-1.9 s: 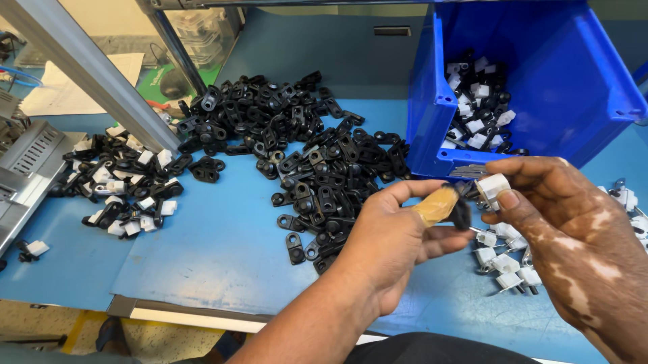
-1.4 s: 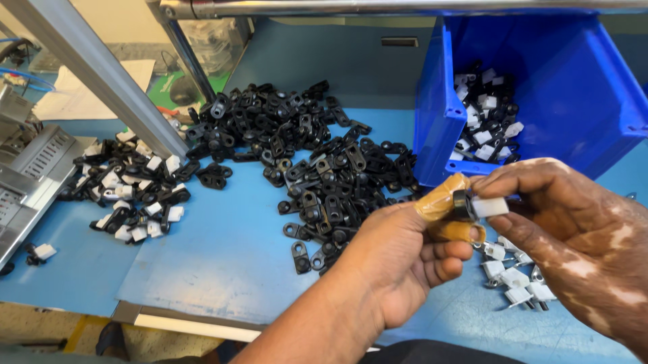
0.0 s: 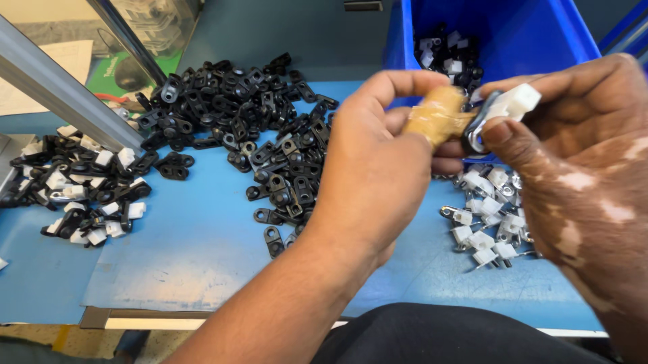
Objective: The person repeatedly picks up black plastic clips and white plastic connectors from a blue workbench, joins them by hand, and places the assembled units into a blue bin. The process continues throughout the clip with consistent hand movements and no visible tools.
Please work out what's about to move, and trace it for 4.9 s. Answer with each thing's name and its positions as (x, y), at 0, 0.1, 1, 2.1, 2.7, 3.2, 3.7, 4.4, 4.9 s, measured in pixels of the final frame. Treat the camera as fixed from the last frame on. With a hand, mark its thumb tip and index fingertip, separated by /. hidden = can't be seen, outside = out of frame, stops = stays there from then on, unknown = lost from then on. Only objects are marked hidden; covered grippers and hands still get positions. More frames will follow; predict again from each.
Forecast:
black plastic clip: (480, 123) (481, 124) (486, 131) hidden (485, 107) (514, 108) (510, 114) hidden hidden
white connector with metal tab: (512, 104) (533, 99) (523, 102) (541, 103) (516, 125) (504, 141) (499, 148) (482, 114) hidden
white connector with metal tab: (462, 216) (462, 216) (462, 216) (462, 216) (462, 216) (462, 216) (462, 216) (462, 216) (452, 206)
left hand: (449, 110)/(450, 92) (480, 134)/(479, 90) (458, 131)/(460, 107) (464, 130)/(464, 98) (457, 115)/(462, 87) (479, 133)/(480, 105) (471, 119)/(472, 89) (397, 156)/(389, 143) (403, 211)/(389, 192)
right hand: (494, 120)/(537, 83) (506, 131)/(533, 94) (503, 124)/(550, 88) (495, 104)/(499, 106) (483, 128)/(501, 103) (474, 165)/(532, 116) (466, 167)/(544, 89) (499, 161)/(513, 97) (450, 224)/(453, 203)

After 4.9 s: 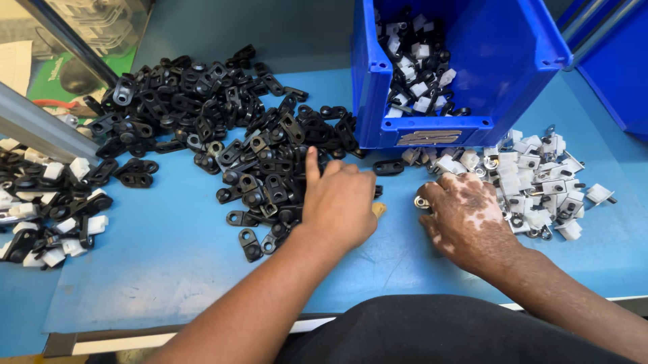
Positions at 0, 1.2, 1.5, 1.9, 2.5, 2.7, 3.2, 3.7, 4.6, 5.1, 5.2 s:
black plastic clip: (377, 191) (427, 163) (439, 154) (434, 134) (436, 161) (437, 174) (436, 139) (464, 113) (512, 69) (451, 151) (427, 163)
white connector with metal tab: (424, 203) (460, 132) (484, 120) (461, 143) (461, 123) (468, 133) (464, 123) (475, 86) (589, 65) (488, 130) (460, 155)
left hand: (377, 211)/(362, 192) (407, 147)/(426, 136) (404, 137)/(433, 146) (409, 121)/(436, 150) (412, 153)/(412, 132) (435, 134)/(431, 113) (413, 134)/(431, 82) (412, 138)/(413, 91) (477, 67)/(462, 39) (428, 130)/(413, 92) (421, 135)/(420, 96)
right hand: (424, 220)/(426, 198) (462, 141)/(458, 118) (484, 131)/(480, 103) (473, 153)/(471, 125) (452, 147)/(487, 100) (461, 160)/(499, 119) (439, 122)/(491, 79) (442, 106)/(495, 67) (542, 58)/(542, 45) (473, 157)/(492, 118) (441, 173)/(465, 129)

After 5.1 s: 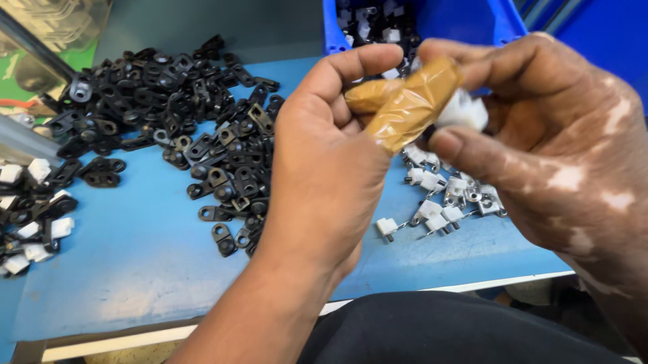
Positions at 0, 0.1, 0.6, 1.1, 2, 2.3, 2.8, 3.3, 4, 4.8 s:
black plastic clip: (427, 135) (403, 150) (458, 116) (439, 167) hidden hidden hidden hidden hidden hidden
white connector with metal tab: (462, 111) (437, 138) (453, 151) (460, 140) hidden hidden hidden hidden hidden hidden
black plastic clip: hidden hidden hidden hidden (374, 189) (394, 155) (389, 155) (395, 154) (382, 116) (419, 118)
white connector with metal tab: (386, 226) (386, 226) (386, 226) (386, 226) (417, 165) (409, 138) (436, 121) (412, 140) (421, 104) (410, 83)
left hand: (403, 116)/(386, 76) (396, 121)/(393, 80) (422, 121)/(426, 92) (401, 138)/(404, 113) (373, 204)/(375, 189) (375, 176)/(385, 152) (370, 145)/(384, 145) (370, 129)/(391, 159) (359, 100)/(394, 123) (410, 106)/(417, 65)
right hand: (448, 140)/(466, 99) (417, 159)/(440, 111) (410, 174)/(454, 113) (447, 179)/(435, 130) (407, 182)/(408, 160) (410, 168)/(414, 133) (442, 139)/(434, 110) (426, 156)/(412, 125) (429, 106)/(425, 78) (427, 87)/(415, 66)

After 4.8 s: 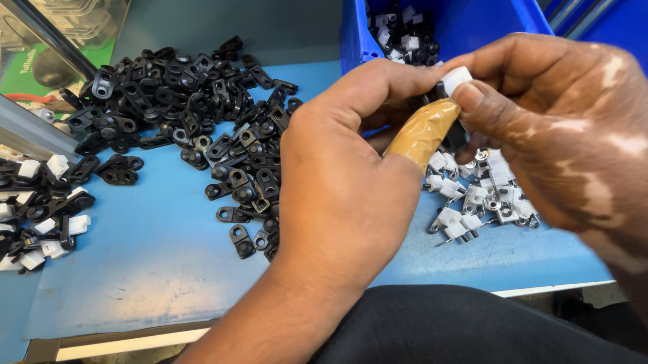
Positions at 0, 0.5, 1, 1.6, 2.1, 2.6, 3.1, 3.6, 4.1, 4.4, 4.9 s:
black plastic clip: (449, 119) (405, 154) (405, 118) (403, 68) (447, 77) (439, 96) hidden hidden hidden hidden hidden
white connector with metal tab: (456, 82) (435, 111) (480, 88) (450, 76) (442, 114) (439, 125) hidden hidden hidden hidden hidden
black plastic clip: hidden hidden hidden (350, 209) (350, 205) (350, 203) (350, 201) (385, 182) (409, 159) (418, 130) (428, 118)
white connector with metal tab: (449, 217) (449, 217) (449, 217) (449, 217) (449, 217) (449, 217) (449, 217) (429, 206) (429, 127) (440, 129) (450, 90)
left hand: (443, 106)/(451, 67) (397, 119)/(413, 75) (399, 116)/(393, 101) (384, 53)/(377, 19) (390, 110)/(403, 21) (394, 137)/(376, 85) (348, 195)/(345, 174) (377, 174)/(390, 166) (387, 143)/(405, 147) (397, 122)/(420, 149) (423, 97)/(418, 52)
right hand: (457, 89)/(444, 70) (422, 134)/(453, 93) (445, 113)/(461, 77) (411, 91)/(414, 67) (410, 142)/(478, 85) (413, 159)/(453, 112) (428, 238)/(415, 203) (425, 219)/(430, 202) (434, 152)/(440, 110) (446, 143)/(441, 115) (459, 117)/(465, 75)

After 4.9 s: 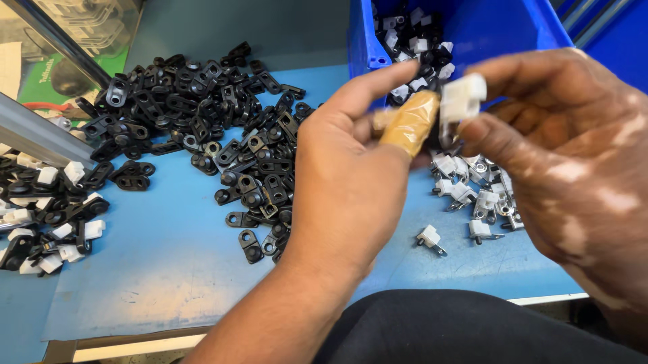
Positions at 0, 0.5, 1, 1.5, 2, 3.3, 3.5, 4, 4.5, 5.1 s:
black plastic clip: (437, 123) (478, 83) (470, 103) (492, 80) hidden hidden hidden hidden hidden hidden
white connector with metal tab: (462, 99) (506, 84) (528, 83) (559, 85) (480, 120) hidden hidden hidden hidden hidden
black plastic clip: hidden hidden hidden hidden hidden hidden (362, 182) (432, 137) (452, 124) (434, 134)
white connector with metal tab: (429, 237) (429, 237) (429, 237) (429, 237) (429, 237) (423, 230) (434, 198) (458, 125) (465, 105) (453, 110)
left hand: (432, 102)/(425, 56) (450, 137)/(450, 81) (439, 105)/(424, 60) (469, 88)/(445, 18) (456, 98)/(433, 48) (357, 205)/(362, 184) (358, 194)/(367, 175) (403, 120)/(431, 138) (446, 131)/(452, 78) (414, 97)/(424, 83)
right hand: (468, 122)/(474, 79) (490, 116)/(530, 64) (513, 112)/(519, 72) (523, 106)/(529, 89) (469, 137)/(488, 84) (420, 242)/(423, 233) (425, 207)/(425, 199) (469, 142)/(477, 101) (477, 117)/(469, 91) (449, 117)/(481, 68)

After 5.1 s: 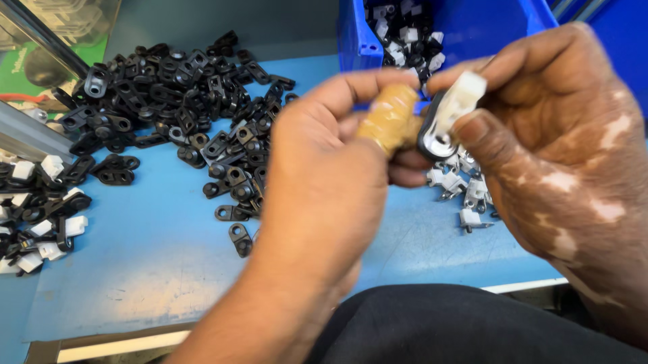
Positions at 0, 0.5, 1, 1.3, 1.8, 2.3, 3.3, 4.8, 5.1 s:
black plastic clip: (436, 126) (460, 118) (484, 109) (511, 84) (473, 199) hidden hidden hidden hidden
white connector with metal tab: (461, 99) (495, 95) (527, 69) (531, 108) (494, 187) hidden hidden hidden hidden
black plastic clip: hidden hidden hidden hidden hidden (355, 157) (381, 267) (429, 169) (441, 136)
white connector with metal tab: (470, 217) (470, 217) (470, 217) (470, 217) (475, 214) (476, 213) (466, 152) (465, 144) (481, 138)
left hand: (417, 87)/(426, 72) (426, 107)/(422, 83) (460, 91)/(448, 36) (471, 106)/(468, 61) (439, 172)/(443, 129) (353, 160)/(343, 143) (394, 200)/(388, 180) (407, 128)/(428, 158) (410, 117)/(445, 146)
right hand: (455, 107)/(489, 55) (474, 120)/(478, 81) (514, 97)/(506, 71) (506, 140)/(563, 76) (451, 234)/(452, 173) (467, 231)/(460, 202) (463, 160)/(464, 146) (463, 162)/(473, 119) (493, 151)/(511, 112)

